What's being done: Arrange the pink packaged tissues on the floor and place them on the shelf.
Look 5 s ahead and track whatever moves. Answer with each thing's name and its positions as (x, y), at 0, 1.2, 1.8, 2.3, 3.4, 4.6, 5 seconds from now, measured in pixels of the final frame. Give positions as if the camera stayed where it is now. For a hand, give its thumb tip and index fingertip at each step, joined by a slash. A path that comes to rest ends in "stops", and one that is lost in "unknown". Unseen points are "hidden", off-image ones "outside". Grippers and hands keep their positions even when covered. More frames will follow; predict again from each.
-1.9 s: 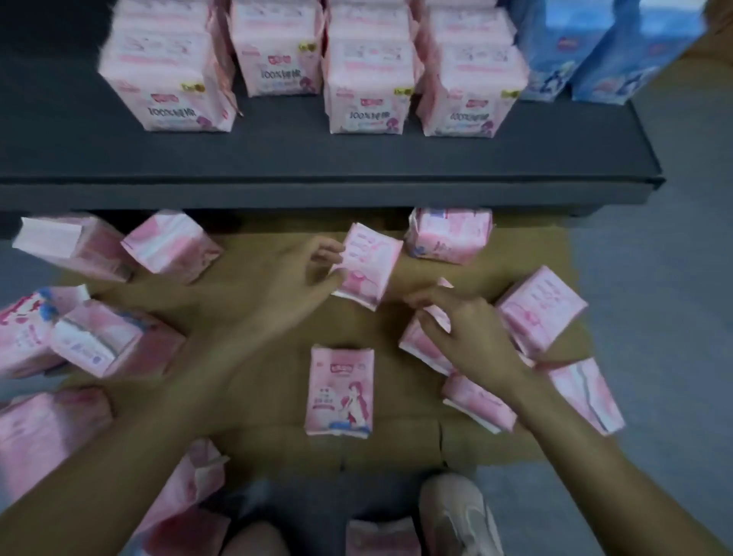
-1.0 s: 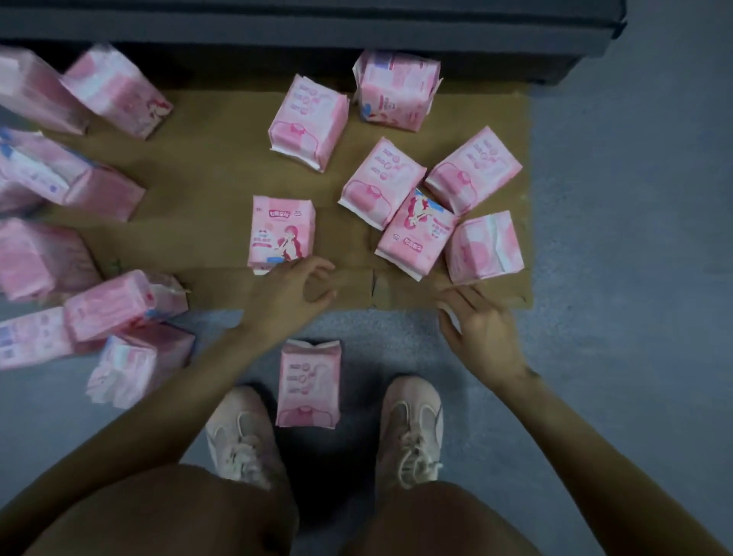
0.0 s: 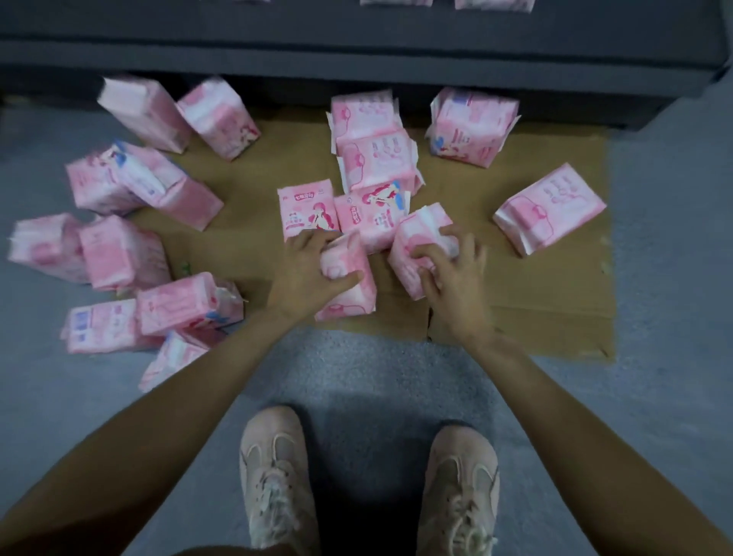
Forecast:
pink tissue pack with cartoon girl: (347, 277) (320, 270) stops
pale pink 100% cotton pack: (145, 112) (145, 112) (139, 119) (121, 52) outside stops
pink tissue pack with cartoon girl: (219, 117) (219, 117) (219, 117) (219, 117) (219, 117) (165, 86) outside
pink tissue pack with cartoon girl: (166, 186) (166, 186) (166, 186) (166, 186) (166, 186) (79, 109) outside
left hand: (360, 276)/(339, 244) (88, 177)/(75, 153) (138, 121)/(94, 97) (110, 88)/outside outside (62, 118)/(59, 64) outside
right hand: (428, 267)/(415, 250) (160, 159)/(147, 141) (164, 100)/(140, 71) (157, 88)/(128, 13) outside (132, 78)/(183, 44) outside

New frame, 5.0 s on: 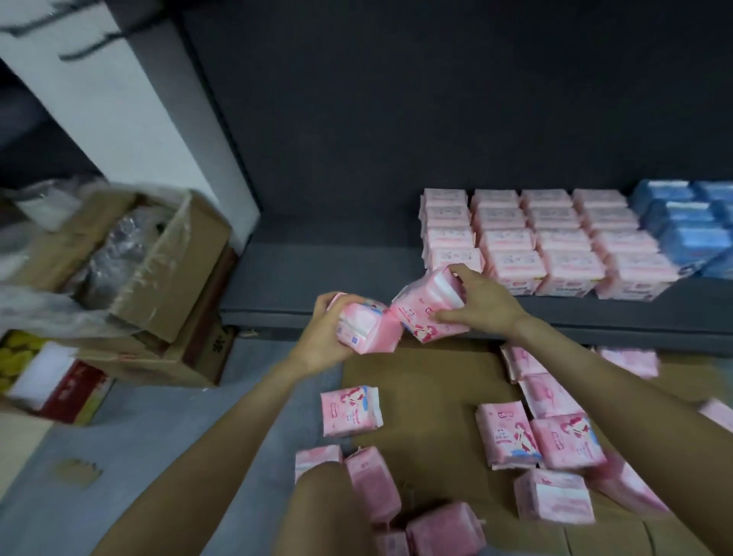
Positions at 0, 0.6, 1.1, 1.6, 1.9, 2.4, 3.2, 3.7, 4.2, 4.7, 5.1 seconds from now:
pink tissue pack with cartoon girl: (508, 433) (508, 433) (508, 433) (508, 433) (508, 433) (508, 433) (508, 433) (508, 433) (505, 438) (449, 394) (443, 398)
pink tissue pack with cartoon girl: (431, 306) (412, 255) (386, 267) (383, 257) (380, 254) (382, 201) stops
pink tissue pack with cartoon girl: (368, 326) (355, 270) (339, 233) (329, 270) (334, 279) (347, 200) stops
pink tissue pack with cartoon girl: (350, 409) (350, 409) (350, 409) (350, 409) (350, 409) (350, 409) (350, 409) (350, 409) (356, 415) (370, 390) (381, 395)
left hand: (359, 353)/(366, 305) (354, 268)/(350, 261) (317, 226)/(305, 223) (338, 252)/(323, 249) (342, 269)/(335, 252) (345, 202)/(331, 188) (345, 211)/(336, 195) (369, 378)/(381, 351) (360, 428)/(369, 389) (378, 399)/(372, 358) (377, 412)/(380, 364)
right hand: (429, 313)/(445, 273) (414, 261)/(428, 228) (375, 267)/(384, 235) (372, 256)/(385, 226) (369, 255)/(381, 224) (380, 204)/(378, 176) (385, 216)/(387, 193) (432, 373)/(427, 364) (493, 454)/(477, 395) (442, 412)/(445, 366) (435, 405)/(437, 366)

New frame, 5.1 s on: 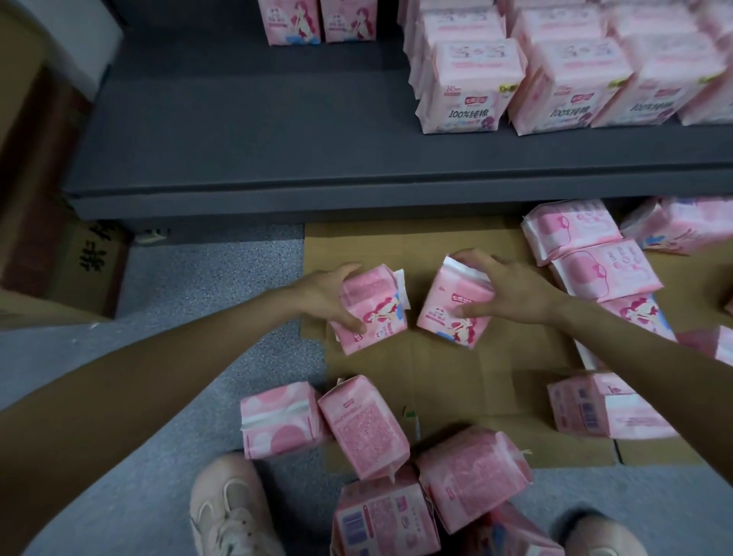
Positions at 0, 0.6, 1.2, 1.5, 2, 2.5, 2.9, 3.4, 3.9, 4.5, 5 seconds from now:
pink tissue pack with cartoon girl: (631, 323) (631, 323) (631, 323) (631, 323) (631, 323) (631, 323) (631, 323) (631, 323) (631, 323) (629, 328) (462, 277)
pink tissue pack with cartoon girl: (457, 302) (417, 236) (361, 40) (358, 34) (352, 31) (348, 29) (352, 12) stops
pink tissue pack with cartoon girl: (609, 406) (609, 406) (609, 406) (609, 406) (609, 406) (609, 406) (609, 406) (609, 406) (591, 398) (600, 398) (565, 316)
pink tissue pack with cartoon girl: (370, 307) (302, 185) (282, 32) (270, 27) (277, 26) (285, 27) (274, 14) stops
left hand: (366, 331)/(363, 265) (307, 207)/(298, 135) (289, 53)/outside (282, 40)/outside (286, 31)/outside (295, 34)/outside (313, 37)/(312, 13) (551, 318)/(556, 286) (614, 345)/(597, 296) (631, 340)/(584, 301) (476, 303)/(479, 239)
right hand: (453, 312)/(451, 257) (406, 239)/(409, 170) (351, 46)/outside (343, 35)/outside (349, 23)/outside (356, 25)/outside (368, 74)/(357, 42) (594, 362)/(582, 324) (622, 437)/(620, 362) (630, 428)/(625, 358) (579, 344)/(598, 283)

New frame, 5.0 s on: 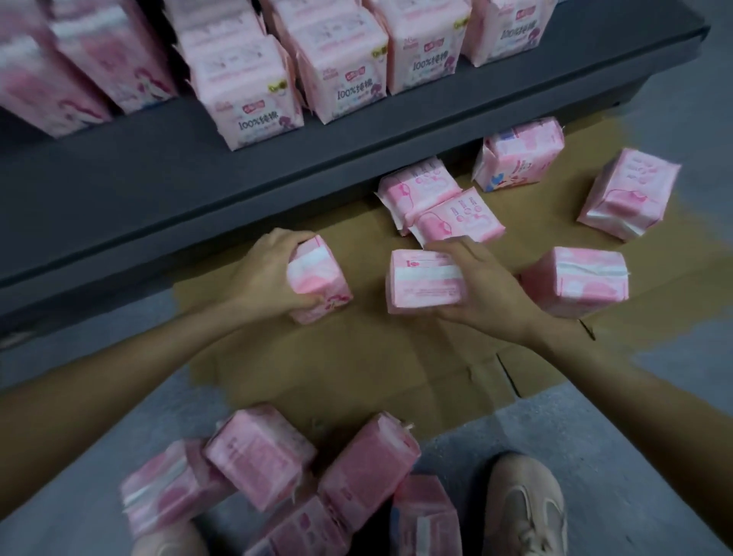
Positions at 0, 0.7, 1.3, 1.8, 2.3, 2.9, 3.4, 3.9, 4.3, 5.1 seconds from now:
pink tissue pack with cartoon girl: (417, 190) (417, 190) (417, 190) (417, 190) (417, 190) (417, 190) (418, 185) (432, 204) (406, 238) (254, 265)
pink tissue pack with cartoon girl: (457, 220) (457, 220) (457, 220) (457, 220) (457, 220) (457, 220) (441, 226) (468, 253) (485, 237) (384, 255)
pink tissue pack with cartoon girl: (317, 279) (292, 310) (183, 267) (48, 123) (55, 126) (60, 143) stops
pink tissue pack with cartoon girl: (426, 281) (413, 363) (281, 255) (122, 96) stops
left hand: (325, 302)/(314, 239) (297, 338)/(291, 275) (166, 297)/(137, 228) (23, 141)/outside (36, 136)/outside (367, 248)/(363, 211) (389, 214)/(425, 184) (409, 234)/(430, 217) (401, 209)/(406, 204) (265, 281)/(270, 220)
right hand: (425, 310)/(427, 246) (396, 355)/(394, 318) (245, 288)/(228, 212) (101, 113)/(47, 30) (132, 100)/(69, 41) (463, 253)/(455, 227) (428, 251)/(453, 199) (471, 271)/(472, 223) (511, 233)/(481, 200) (370, 252)/(383, 199)

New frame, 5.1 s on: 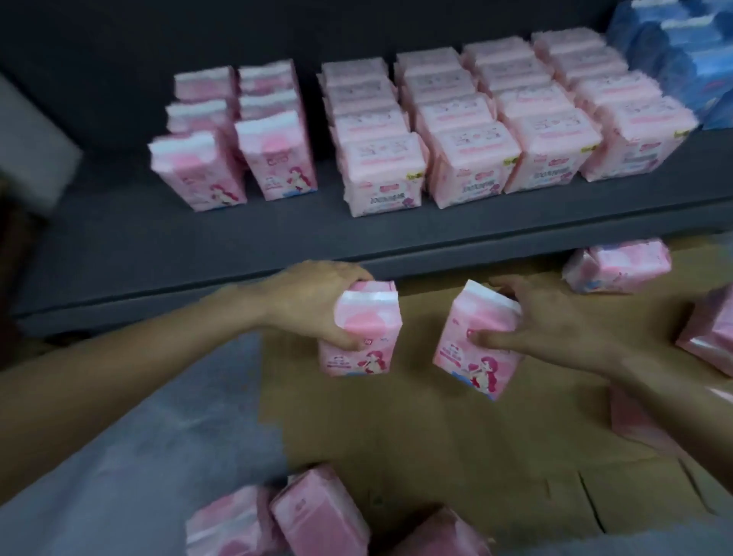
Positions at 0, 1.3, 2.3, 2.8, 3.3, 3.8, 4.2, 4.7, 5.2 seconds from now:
pink tissue pack with cartoon girl: (361, 328) (70, 128) (25, 119) stops
pink tissue pack with cartoon girl: (481, 339) (137, 118) (96, 103) stops
pink tissue pack with cartoon girl: (320, 512) (320, 512) (320, 512) (319, 533) (307, 418) (304, 392) (279, 385) outside outside
pink tissue pack with cartoon girl: (441, 535) (441, 535) (441, 535) outside (411, 448) (398, 399) (385, 391) (47, 205) (28, 127)
left hand: (366, 344)/(376, 285) (56, 129)/(51, 82) (190, 296)/(208, 282) (289, 552)/(352, 489) (305, 440)/(299, 377) (299, 408)/(285, 350) (278, 396)/(266, 340) outside outside
right hand: (469, 334)/(482, 283) (125, 116)/(109, 75) (280, 327)/(266, 305) outside/(401, 500) (414, 463)/(419, 410) (388, 398)/(417, 345) (382, 407)/(408, 362) (59, 229)/(84, 175) (21, 140)/(55, 102)

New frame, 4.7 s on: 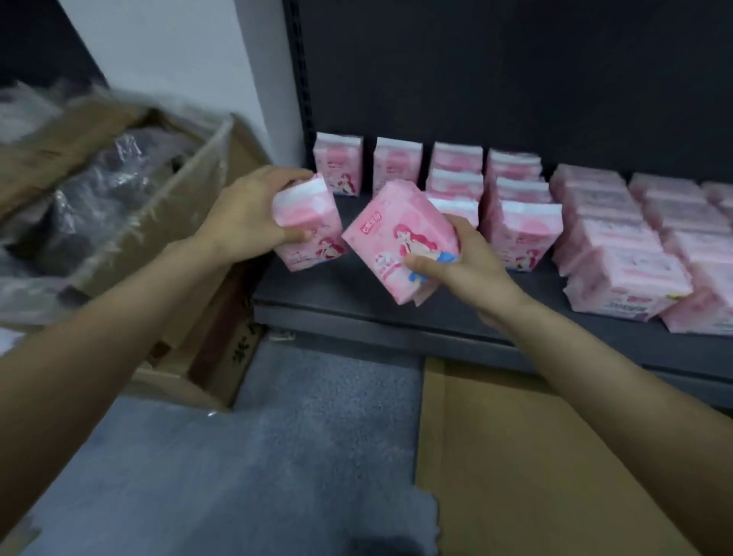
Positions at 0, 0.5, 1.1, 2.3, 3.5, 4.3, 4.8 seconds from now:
pink tissue pack with cartoon girl: (309, 222) (297, 166) (328, 182) (357, 200) hidden hidden hidden
pink tissue pack with cartoon girl: (401, 241) (364, 167) (372, 193) (408, 205) hidden hidden hidden
pink tissue pack with cartoon girl: outside outside outside outside (463, 491) (453, 441) (471, 468)
pink tissue pack with cartoon girl: outside outside outside outside (566, 515) (565, 507) (585, 544)
left hand: (309, 239)/(307, 177) (302, 174)/(300, 126) (327, 189)/(340, 152) (444, 400)/(443, 388) (476, 503)/(470, 435) (463, 478)/(447, 394) (507, 513)/(471, 426)
right hand: (403, 263)/(424, 224) (357, 176)/(382, 153) (368, 202)/(378, 158) (491, 388)/(475, 373) (574, 545)/(597, 468) (619, 551)/(573, 491) (585, 543)/(599, 486)

